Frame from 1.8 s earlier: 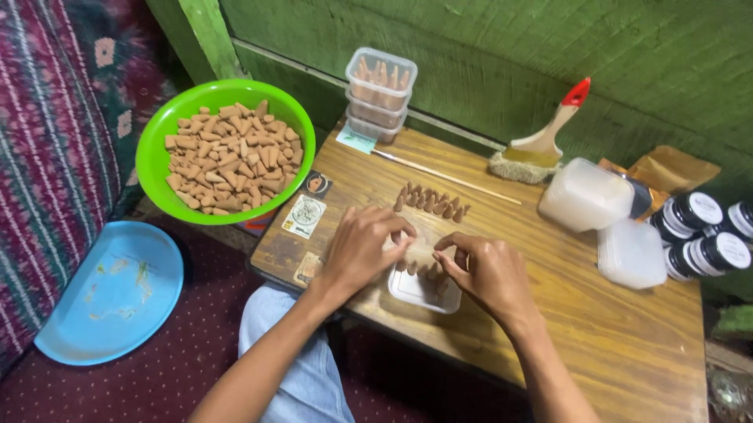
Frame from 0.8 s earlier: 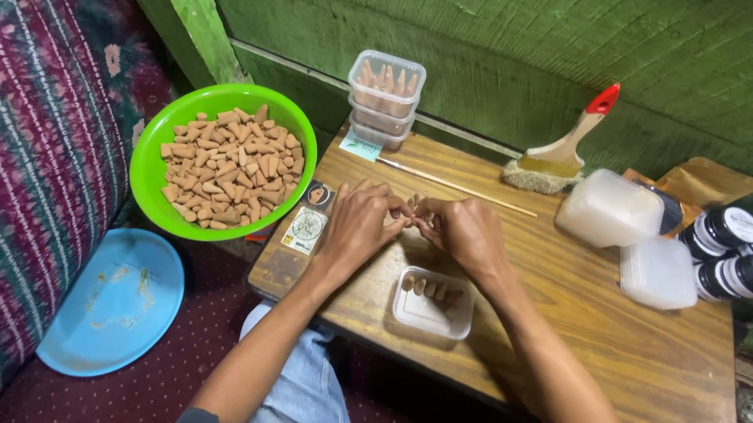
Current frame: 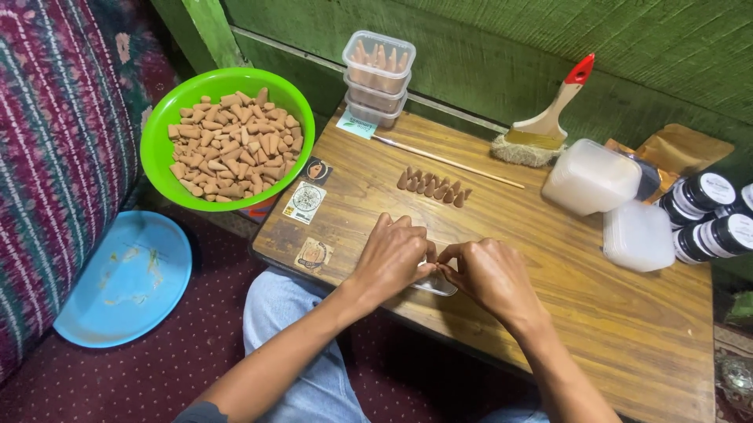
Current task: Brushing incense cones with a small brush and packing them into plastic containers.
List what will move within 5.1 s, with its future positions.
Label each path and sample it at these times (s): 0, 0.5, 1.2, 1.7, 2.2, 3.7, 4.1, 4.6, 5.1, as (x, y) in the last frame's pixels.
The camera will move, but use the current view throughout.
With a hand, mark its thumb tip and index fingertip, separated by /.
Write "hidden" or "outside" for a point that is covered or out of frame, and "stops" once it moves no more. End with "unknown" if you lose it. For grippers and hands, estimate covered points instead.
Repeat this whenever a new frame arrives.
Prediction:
brown incense cone: (411, 184) (411, 184) (411, 184) (411, 184) (402, 179) (423, 266) stops
left hand: (429, 263)/(423, 260) (425, 264)/(421, 261) (417, 255)/(408, 255) (392, 174)/(394, 171) (391, 179)/(393, 178) (413, 262)/(408, 259) (402, 188)/(402, 185) (405, 185)/(403, 184) (409, 196)/(411, 193)
right hand: (448, 273)/(447, 272) (451, 274)/(448, 271) (450, 269)/(449, 266) (426, 192)/(423, 183) (413, 183)/(413, 181) (441, 271)/(438, 268) (434, 205)/(435, 198) (423, 190)/(420, 184) (435, 201)/(429, 195)

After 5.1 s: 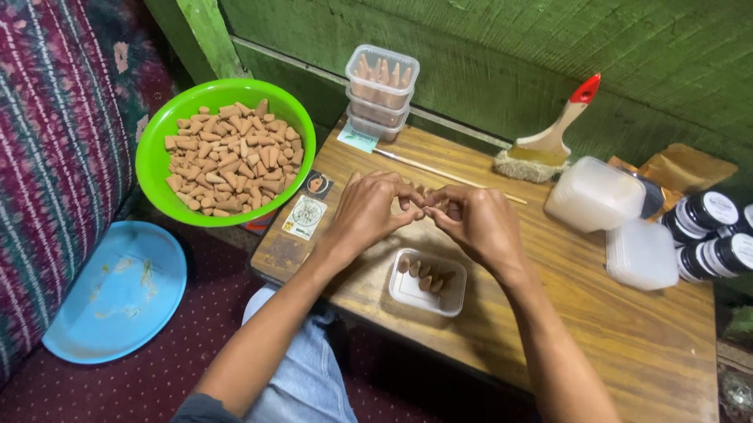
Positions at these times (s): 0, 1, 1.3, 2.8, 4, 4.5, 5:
brown incense cone: (425, 209) (418, 277) (416, 278) stops
brown incense cone: (431, 207) (431, 207) (431, 207) (426, 230) (415, 275) stops
left hand: (412, 212)/(415, 209) (409, 274)/(404, 271) (408, 276)/(403, 272) (414, 230)/(411, 230) (403, 274)/(398, 271) stops
right hand: (439, 218)/(432, 212) (433, 285)/(426, 281) (433, 284)/(427, 280) (439, 238)/(436, 233) (430, 282)/(429, 279) (429, 286)/(426, 284) (425, 286)/(424, 281)

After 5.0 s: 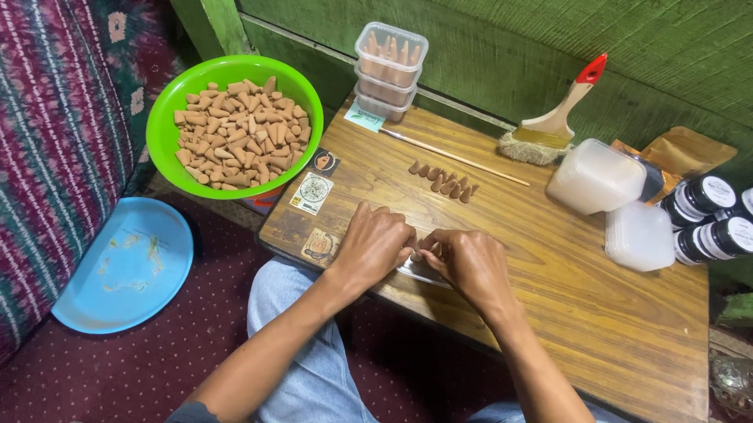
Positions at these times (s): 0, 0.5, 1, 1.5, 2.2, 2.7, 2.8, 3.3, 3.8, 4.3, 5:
brown incense cone: (435, 186) (435, 186) (435, 186) (435, 186) (435, 186) (435, 186) (435, 186) (443, 181) (422, 227) (406, 256) (407, 257)
left hand: (406, 247)/(403, 249) (406, 250)/(402, 248) (410, 242)/(407, 237) (394, 280)/(411, 222) (393, 277)/(412, 221) (423, 183)/(425, 178) (428, 179)/(425, 179) (431, 181)/(427, 183) (407, 226)/(405, 223) (399, 254)/(395, 254) (399, 254)/(394, 256)
right hand: (429, 260)/(429, 255) (430, 261)/(428, 256) (435, 253)/(432, 241) (442, 297)/(438, 228) (439, 294)/(438, 225) (464, 197)/(466, 189) (459, 189)/(461, 184) (451, 186)/(452, 184) (437, 235)/(432, 230) (419, 267)/(418, 262) (419, 269)/(418, 267)

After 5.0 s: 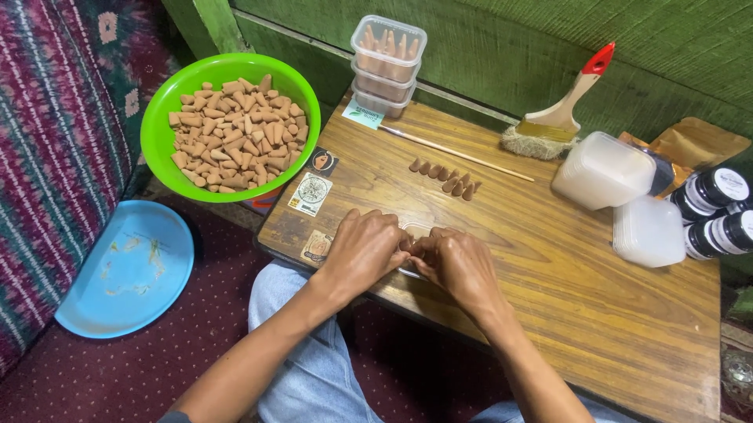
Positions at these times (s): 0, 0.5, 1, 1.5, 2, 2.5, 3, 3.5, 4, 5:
brown incense cone: (447, 187) (447, 187) (447, 187) (455, 183) (446, 211) (414, 260) (412, 260) (412, 263) (413, 270) (413, 270)
left hand: (400, 252)/(395, 254) (415, 230)/(410, 232) (450, 177)/(444, 181) (443, 178)/(438, 180) (432, 207)/(427, 209) (401, 255)/(394, 257) (401, 253)/(394, 256) (399, 257)/(393, 260) (439, 191)/(437, 191) (452, 194)/(450, 195)
right hand: (422, 267)/(420, 264) (447, 248)/(442, 239) (466, 192)/(466, 184) (464, 188)/(464, 184) (454, 220)/(452, 213) (424, 270)/(420, 263) (427, 271)/(419, 262) (427, 272)/(421, 265) (470, 213)/(466, 204) (474, 207)/(472, 199)

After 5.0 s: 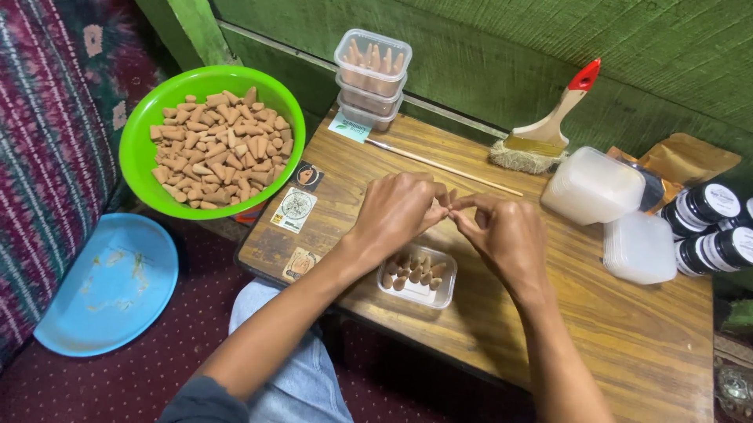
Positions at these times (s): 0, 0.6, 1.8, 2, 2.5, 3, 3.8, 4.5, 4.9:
brown incense cone: (449, 211) (415, 283) (408, 290) stops
brown incense cone: (454, 210) (454, 210) (454, 210) (454, 210) (461, 207) (467, 219) (425, 290) (418, 289) (419, 291)
left hand: (437, 208)/(435, 208) (404, 277)/(398, 278) (435, 204)/(435, 204) (443, 202)/(442, 202) (448, 204)/(444, 204) (453, 212)/(450, 216) (413, 282)/(408, 281) (400, 285)/(398, 283) (401, 287)/(397, 285)
right hand: (459, 221)/(458, 213) (427, 292)/(423, 287) (473, 228)/(473, 216) (474, 221)/(474, 211) (468, 217)/(468, 209) (477, 228)/(476, 219) (437, 302)/(433, 297) (434, 298)/(428, 293) (433, 300)/(426, 293)

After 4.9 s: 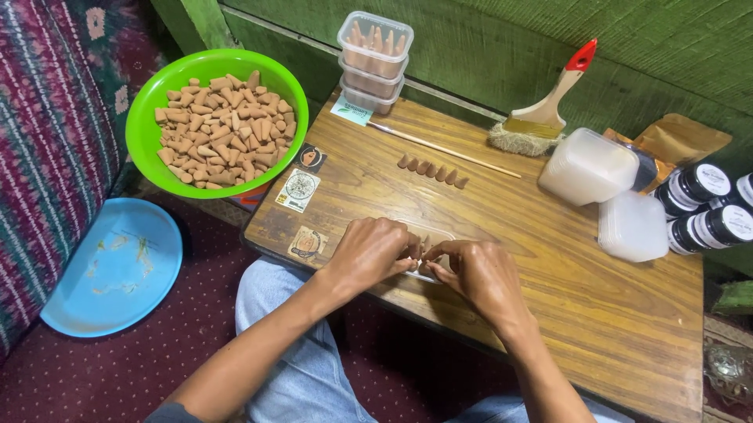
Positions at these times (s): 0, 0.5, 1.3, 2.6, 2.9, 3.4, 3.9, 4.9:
brown incense cone: (461, 182) (461, 182) (468, 182) (471, 182) (475, 206) (444, 264) (434, 267) hidden
left hand: (405, 260)/(402, 258) (451, 180)/(453, 175) (460, 182)/(457, 178) (463, 180)/(461, 174) (459, 205)/(454, 202) (431, 261)/(426, 257) (422, 260)/(414, 256) (409, 257)/(402, 252)
right hand: (437, 271)/(431, 265) (483, 201)/(483, 191) (475, 192)/(475, 184) (479, 191)/(476, 183) (488, 215)/(481, 202) (458, 274)/(451, 266) (450, 273)/(444, 270) (445, 257)/(445, 253)

